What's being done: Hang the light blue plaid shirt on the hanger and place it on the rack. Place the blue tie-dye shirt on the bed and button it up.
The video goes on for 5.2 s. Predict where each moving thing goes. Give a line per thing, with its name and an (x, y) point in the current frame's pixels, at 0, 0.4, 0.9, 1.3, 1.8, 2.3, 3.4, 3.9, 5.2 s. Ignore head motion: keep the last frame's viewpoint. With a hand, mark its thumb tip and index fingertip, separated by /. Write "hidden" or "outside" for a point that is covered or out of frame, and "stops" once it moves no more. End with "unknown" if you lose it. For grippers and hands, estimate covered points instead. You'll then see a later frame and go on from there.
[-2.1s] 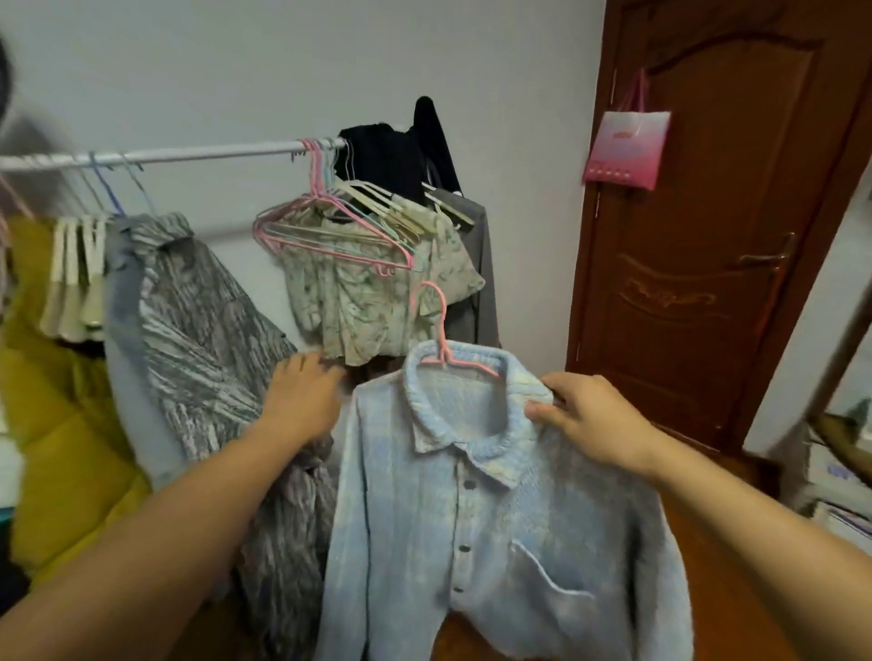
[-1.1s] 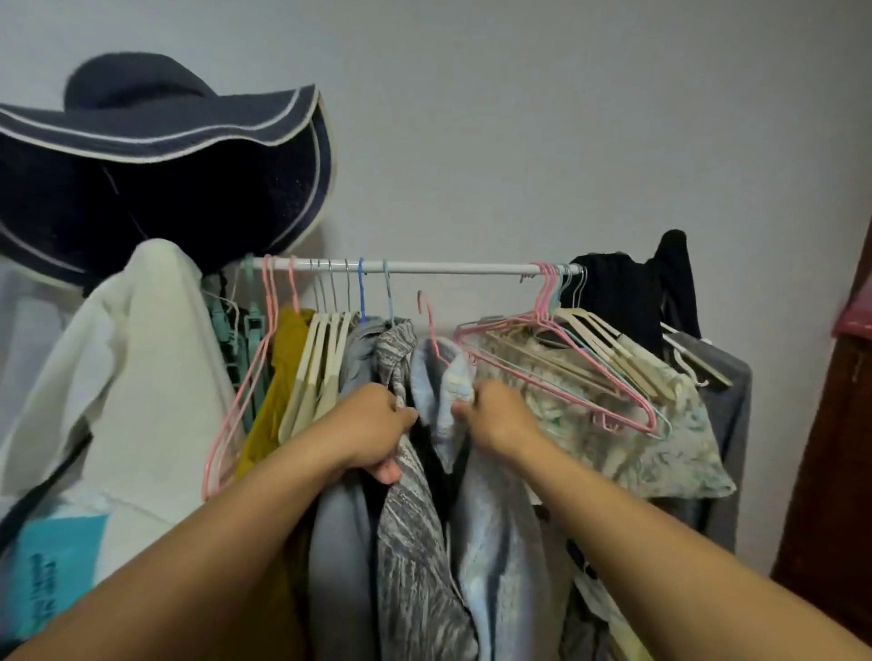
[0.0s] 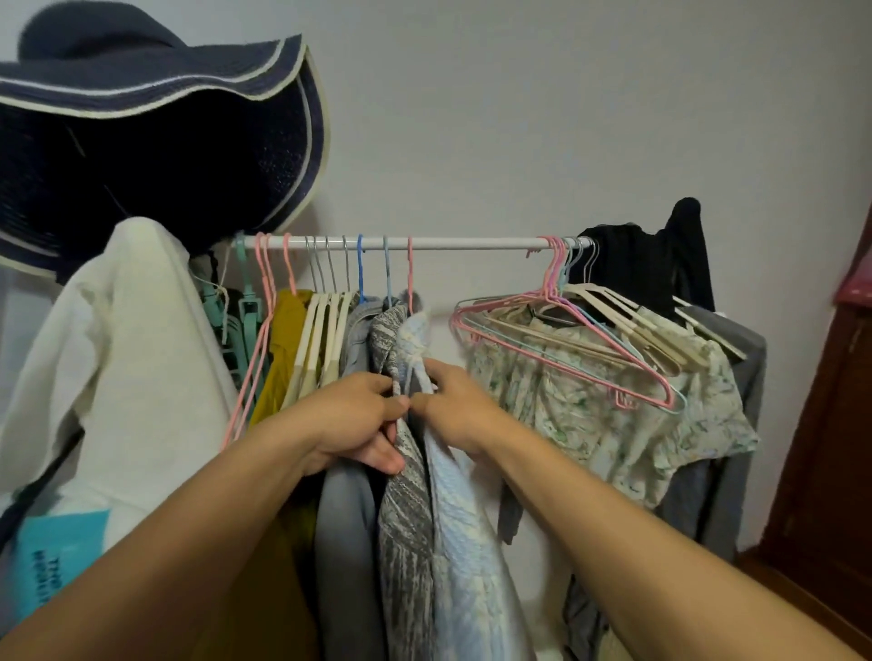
light blue plaid shirt: (461, 518) (470, 503) (470, 503) (470, 503) (470, 503) (470, 503) hidden hidden hidden
pink plastic hanger: (411, 300) (430, 301) (430, 301) (430, 301) (430, 301) hidden hidden hidden hidden
thin pink plastic hanger: (556, 334) (556, 334) (548, 331) (542, 331) (539, 294) outside hidden hidden hidden
left hand: (405, 401)/(394, 383) (453, 392)/(446, 351) (431, 392)/(431, 385) (434, 385)/(438, 384) (452, 391)/(450, 381) outside unknown
right hand: (408, 400)/(394, 383) (624, 395)/(627, 374) (669, 397)/(675, 382) (652, 391)/(660, 383) (598, 322)/(589, 348) outside unknown

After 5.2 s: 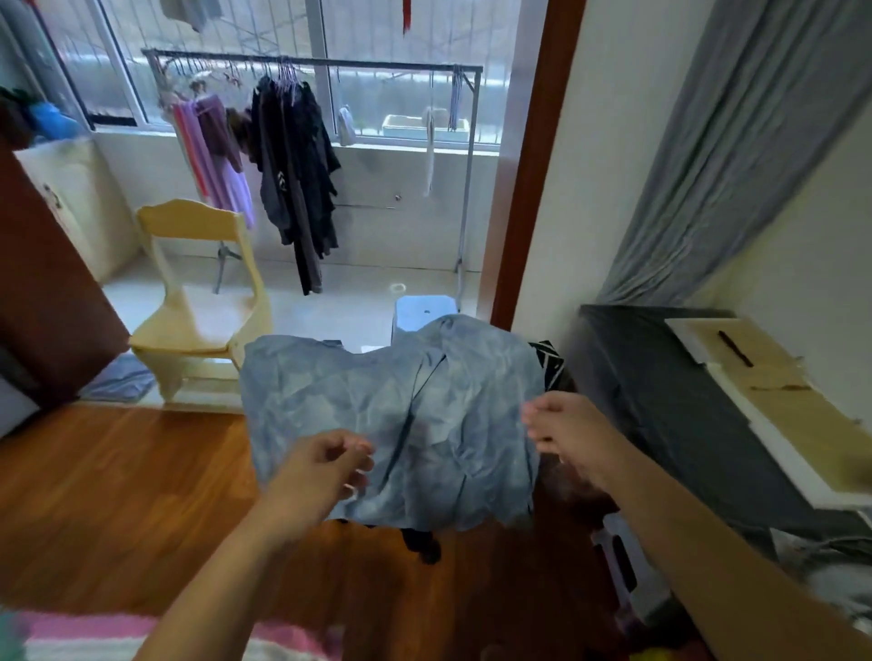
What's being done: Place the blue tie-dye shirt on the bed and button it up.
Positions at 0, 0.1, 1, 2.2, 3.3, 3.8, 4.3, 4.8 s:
blue tie-dye shirt: (398, 423) (398, 423) (368, 426) (368, 487) outside hidden hidden hidden
left hand: (361, 447)/(371, 457) (364, 434)/(374, 437) (402, 430)/(409, 431) (327, 424)/(341, 408) unknown
right hand: (529, 419)/(524, 425) (532, 368)/(527, 381) (496, 393)/(478, 383) (327, 380)/(332, 393) outside/(13, 514) unknown

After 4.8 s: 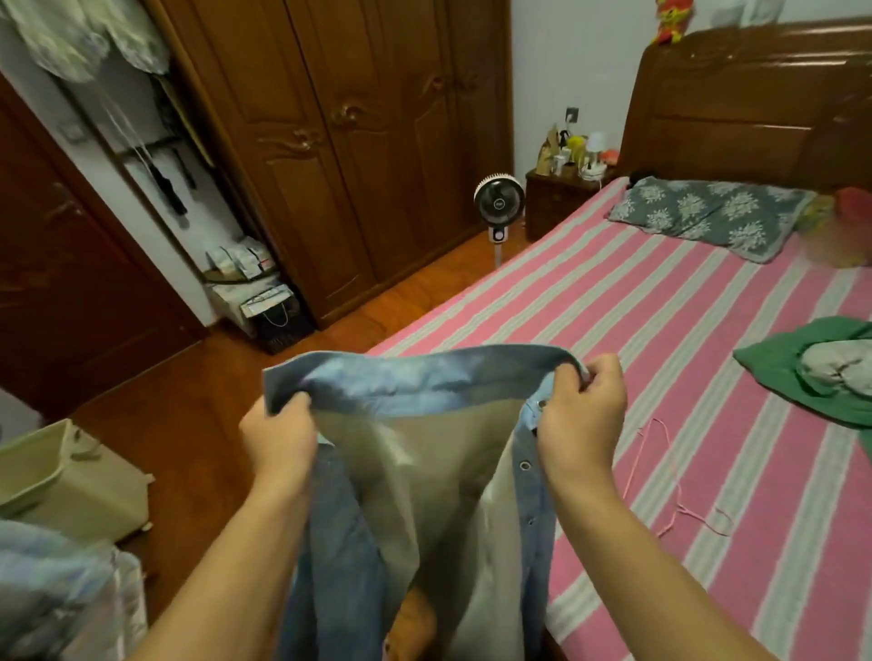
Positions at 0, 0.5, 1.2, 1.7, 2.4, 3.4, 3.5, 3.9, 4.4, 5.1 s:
thin pink plastic hanger: (657, 493) (657, 493) (657, 493) (657, 493) (657, 493) (657, 493) (657, 493) (657, 495) (662, 461) (567, 459)
blue tie-dye shirt: (422, 511) (481, 348) (503, 442) (493, 431) (480, 420) (491, 426) (491, 429) (491, 436) (492, 440) (487, 455)
left hand: (304, 399)/(307, 388) (425, 235)/(424, 248) (453, 436)/(440, 418) (428, 368)/(419, 364) (381, 440)/(384, 434) (454, 479)/(458, 480) (464, 488)/(467, 487) (479, 481)/(468, 472) (470, 480)/(476, 488) (506, 463)/(506, 439)
right hand: (567, 371)/(572, 385) (594, 248)/(592, 259) (534, 471)/(554, 482) (563, 479)/(567, 482) (564, 484)/(566, 474) (616, 572)/(616, 568) (656, 596)/(662, 597) (659, 538)/(659, 543) (677, 456)/(667, 447) (581, 447)/(575, 438)

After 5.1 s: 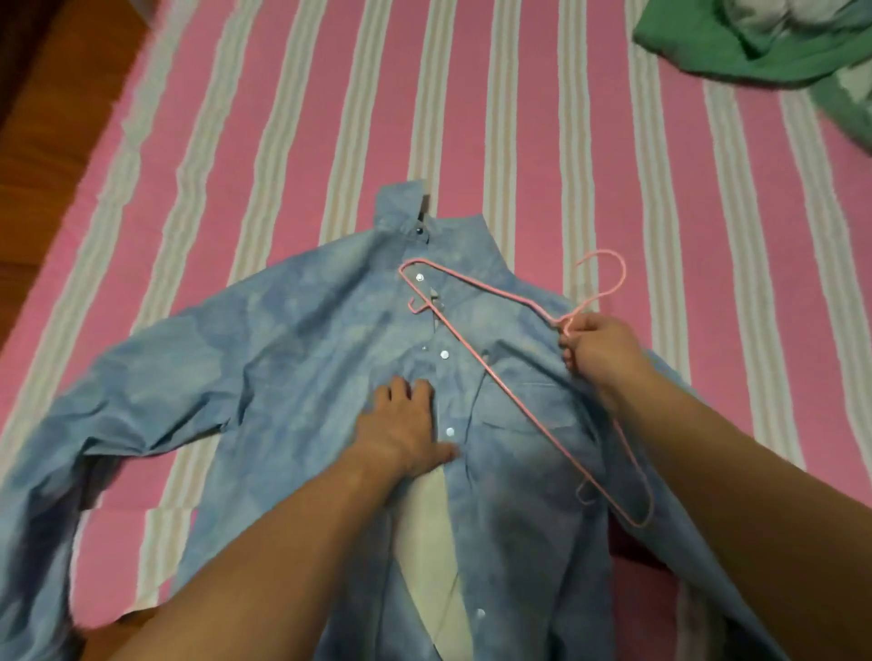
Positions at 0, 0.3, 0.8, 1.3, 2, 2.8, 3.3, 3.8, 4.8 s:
thin pink plastic hanger: (531, 361) (522, 334) (474, 354) (461, 319) (448, 308) (420, 280) (422, 297) (419, 268) (439, 261)
blue tie-dye shirt: (416, 457) (405, 450) (366, 484) (391, 478) (397, 432) (403, 405) (396, 412) (413, 410) (405, 401)
left hand: (458, 451)/(422, 397) (397, 435)/(387, 438) (338, 634)/outside (339, 289)/(334, 257) (347, 283)/(358, 280) (332, 250)/(343, 253) (335, 256)/(342, 273) (337, 229)/(349, 234) (389, 506)/(387, 501)
right hand: (566, 345)/(554, 338) (558, 277)/(548, 300) (503, 296)/(503, 324) (470, 255)/(468, 282) (453, 250)/(440, 251) (566, 238)/(562, 237) (491, 267)/(519, 321) (669, 347)/(665, 315) (521, 428)/(526, 436)

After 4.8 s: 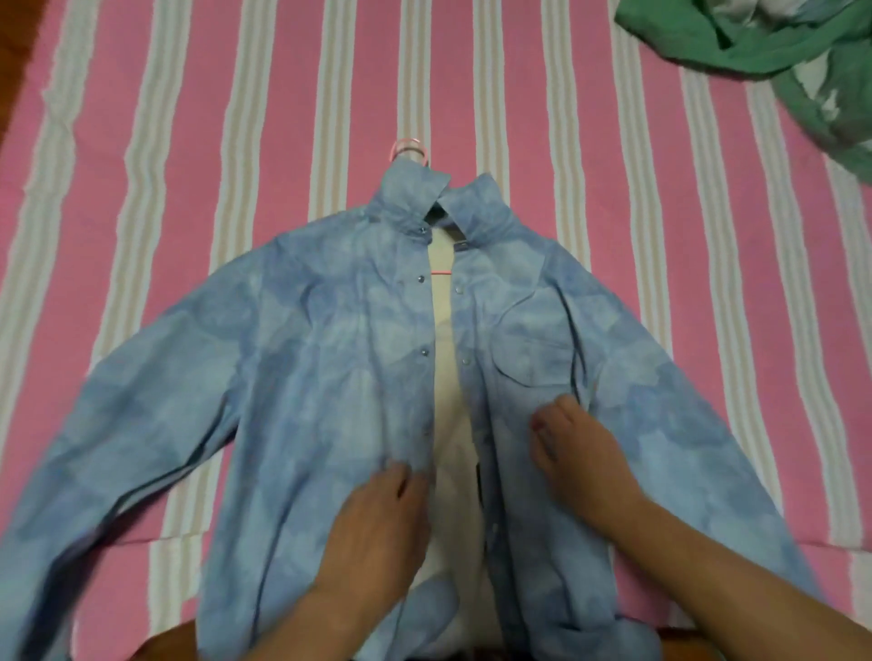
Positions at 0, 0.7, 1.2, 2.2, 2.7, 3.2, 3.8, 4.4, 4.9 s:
blue tie-dye shirt: (422, 409) (442, 449) (461, 529) (417, 583) (419, 604) (431, 589) (439, 611) (436, 658) (425, 653)
left hand: (419, 516)/(416, 510) (301, 629)/(312, 585) (387, 630)/(369, 636) (374, 592)/(361, 552) (424, 659)/(419, 609) (438, 639)/(446, 593) outside/(425, 660) outside outside
right hand: (538, 427)/(543, 434) (498, 613)/(533, 549) (552, 605)/(532, 574) (486, 650)/(494, 572) (581, 621)/(620, 600) outside outside outside outside

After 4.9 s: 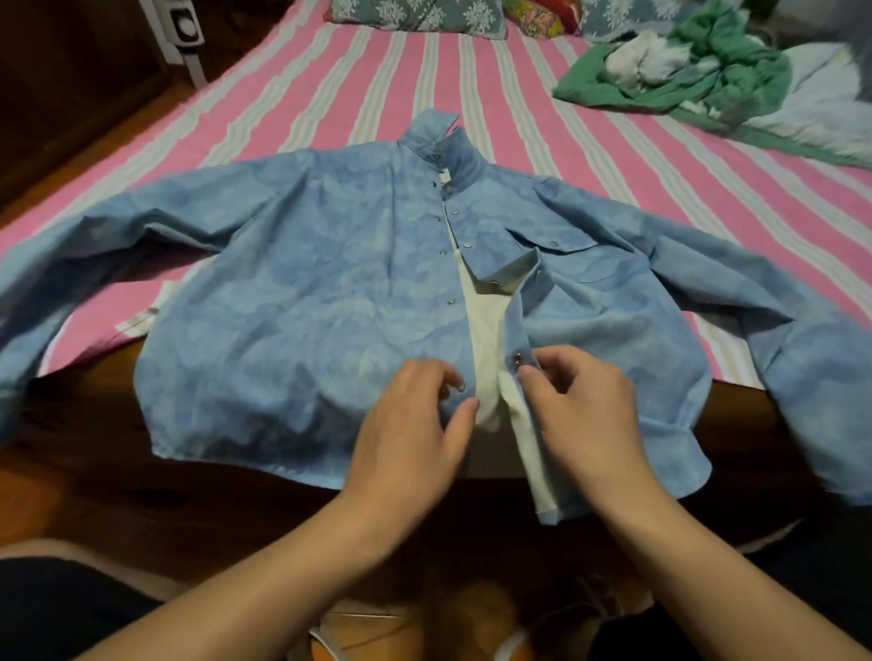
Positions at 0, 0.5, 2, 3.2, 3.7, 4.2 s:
left hand: (474, 399)/(461, 393) (425, 352)/(412, 343) (442, 367)/(421, 361) (416, 291)/(408, 295) stops
right hand: (522, 365)/(516, 367) (509, 358)/(498, 354) (450, 406)/(424, 389) (548, 252)/(541, 230) (546, 245)/(544, 258) (543, 256)/(543, 262)

